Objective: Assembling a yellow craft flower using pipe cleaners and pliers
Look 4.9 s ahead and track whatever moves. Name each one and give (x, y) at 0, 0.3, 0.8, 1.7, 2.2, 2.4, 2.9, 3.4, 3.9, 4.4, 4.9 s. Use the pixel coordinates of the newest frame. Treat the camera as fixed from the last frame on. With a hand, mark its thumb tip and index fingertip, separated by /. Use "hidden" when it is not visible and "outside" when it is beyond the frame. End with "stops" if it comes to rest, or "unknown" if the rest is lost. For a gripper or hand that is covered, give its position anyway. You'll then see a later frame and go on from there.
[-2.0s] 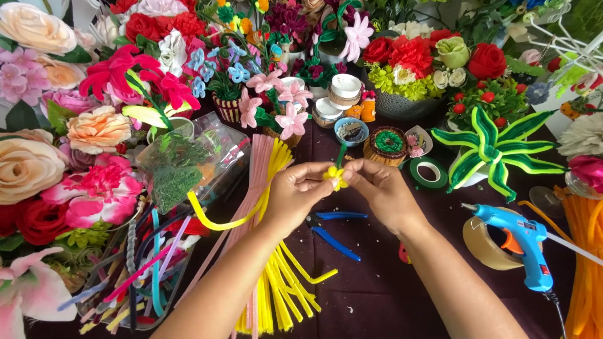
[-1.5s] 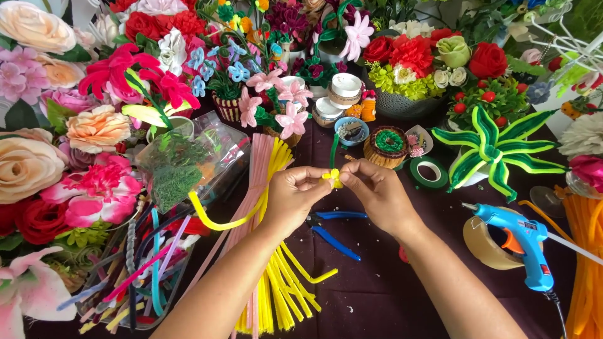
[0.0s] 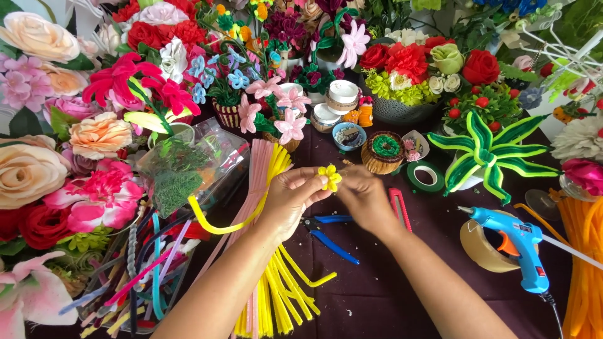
small yellow pipe-cleaner flower with green stem: (330, 177) (329, 175) (337, 184) (330, 175) (330, 172) (330, 173) (330, 173) (331, 172) (345, 196) (344, 200) (345, 203)
left hand: (328, 179)/(329, 169) (323, 174)/(328, 167) (336, 188)/(333, 181) (332, 180)/(336, 181) (327, 181)/(327, 179) (325, 181)/(326, 180) (323, 183)/(327, 181) (326, 176)/(327, 176) (340, 195)/(339, 195) (342, 198)/(345, 200) (341, 204)/(343, 207)
right hand: (328, 185)/(324, 186) (322, 187)/(316, 191) (330, 195)/(324, 193) (342, 176)/(342, 175) (344, 172)/(340, 171) (335, 181)/(339, 171) (335, 179)/(338, 175) (330, 196)/(341, 149) (344, 206)/(339, 192) (339, 211)/(326, 194) (347, 208)/(336, 203)

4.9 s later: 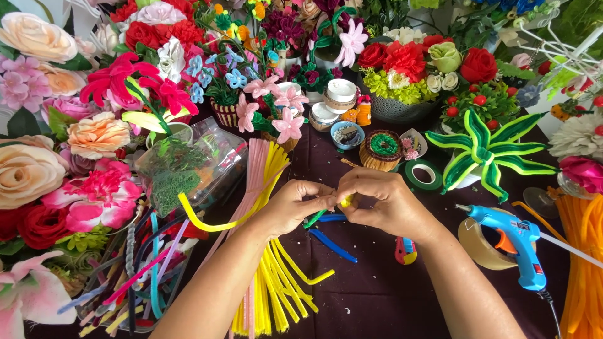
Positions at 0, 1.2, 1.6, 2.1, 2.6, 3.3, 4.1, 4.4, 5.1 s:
small yellow pipe-cleaner flower with green stem: (343, 202) (336, 190) (327, 180) (321, 180) (322, 177) (329, 183) (325, 179) (326, 181) (324, 175)
left hand: (339, 202)/(341, 206) (329, 189)/(330, 186) (328, 187)/(333, 173) (330, 189)/(327, 175) (323, 183)/(324, 165) (329, 188)/(330, 177) (328, 185)/(329, 172) (328, 189)/(325, 177) (323, 183)/(324, 170)
right hand: (345, 206)/(333, 201) (342, 190)/(334, 176) (332, 180)/(327, 175) (326, 180)/(327, 178) (331, 172)/(327, 174) (332, 176)/(329, 183) (327, 173)/(327, 176) (332, 175)/(330, 182) (328, 175)/(325, 180)

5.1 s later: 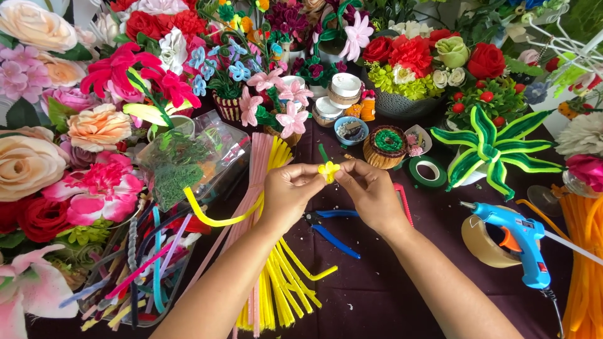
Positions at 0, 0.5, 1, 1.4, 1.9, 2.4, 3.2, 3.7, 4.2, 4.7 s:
small yellow pipe-cleaner flower with green stem: (329, 170) (329, 169) (332, 171) (330, 173) (340, 176) stops
long bent yellow pipe cleaner: (216, 223) (216, 223) (216, 223) (239, 215) (265, 205) (297, 283) (336, 208) (316, 180) (314, 184) (323, 185)
left hand: (328, 179)/(329, 166) (328, 176)/(327, 164) (330, 171)/(323, 150) (231, 148)/(253, 121) (126, 212)/(149, 190) (274, 192)/(275, 192) (329, 138)/(335, 128) (304, 137)/(315, 126) (303, 142)/(316, 131) (308, 146)/(325, 135)
right hand: (333, 170)/(330, 176) (332, 175)/(331, 180) (336, 176)/(338, 177) (315, 195)/(309, 188) (265, 224)/(254, 210) (270, 252)/(259, 247) (330, 195)/(320, 193) (324, 210)/(316, 211) (302, 224)/(298, 220) (319, 198)/(312, 196)

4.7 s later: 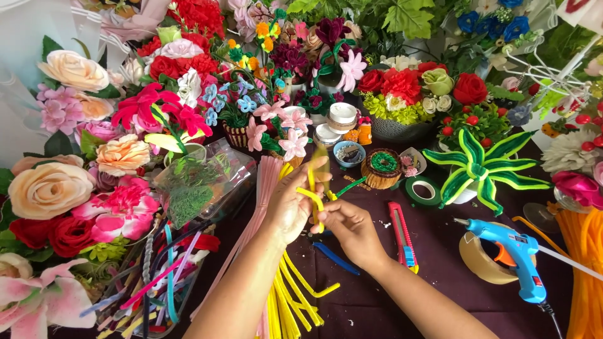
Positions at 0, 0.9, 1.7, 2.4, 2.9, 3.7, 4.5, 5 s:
long bent yellow pipe cleaner: (317, 201) (326, 189) (316, 188) (315, 185) (321, 196) (332, 201) (329, 203) (341, 192)
left hand: (306, 168)/(322, 158) (321, 174)/(334, 167) (309, 169)/(319, 164) (306, 168)/(317, 166) (314, 170)/(326, 166) (335, 183)/(346, 183) (329, 183)/(340, 183) (339, 196)/(346, 200)
right hand: (317, 215)/(311, 214) (328, 203)/(326, 204) (325, 202)/(323, 215) (320, 209)/(317, 211) (339, 193)/(330, 189) (363, 181)/(367, 171) (325, 211)/(326, 205) (355, 188)/(347, 188)

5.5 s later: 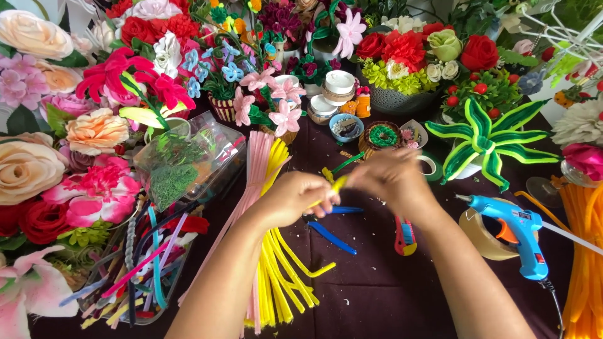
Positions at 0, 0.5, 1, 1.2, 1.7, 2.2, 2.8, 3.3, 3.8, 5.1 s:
long bent yellow pipe cleaner: (334, 189) (314, 164) (314, 161) (313, 166) (319, 154) (315, 155) (311, 161) stops
left hand: (327, 192)/(336, 199) (309, 149)/(317, 136) (300, 143)/(310, 133) (295, 140)/(306, 131) (316, 153)/(323, 146) (309, 145)/(322, 136) (307, 145)/(314, 139) (306, 146)/(313, 138) (306, 144)/(312, 135) (300, 143)/(308, 135)
right hand: (345, 182)/(348, 182) (322, 181)/(319, 185) (326, 180)/(327, 181) (331, 177)/(330, 177) (325, 178)/(326, 184) (325, 184)/(324, 186) (326, 182)/(325, 189) (324, 185)/(326, 194) (335, 174)/(324, 181) (325, 186)/(315, 194)

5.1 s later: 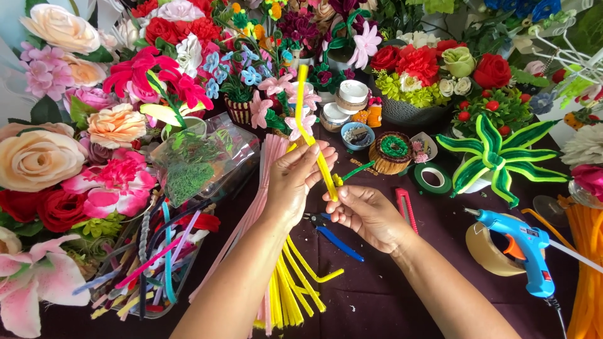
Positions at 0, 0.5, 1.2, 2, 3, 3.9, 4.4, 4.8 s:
long bent yellow pipe cleaner: (323, 169) (336, 183) (338, 190) (344, 193) (343, 199) (330, 222) stops
left hand: (316, 148)/(324, 140) (340, 172)/(347, 169) (345, 177)/(350, 174) (343, 177)/(349, 173) (349, 185)/(356, 176) (348, 216)/(355, 223) (346, 211)/(352, 221) (348, 213)/(357, 219)
right hand: (338, 191)/(327, 199) (370, 170)/(370, 150) (353, 173)/(353, 173) (357, 174)/(355, 167) (351, 181)/(351, 171) (354, 211)/(346, 201) (357, 206)/(351, 198) (356, 203)/(352, 198)

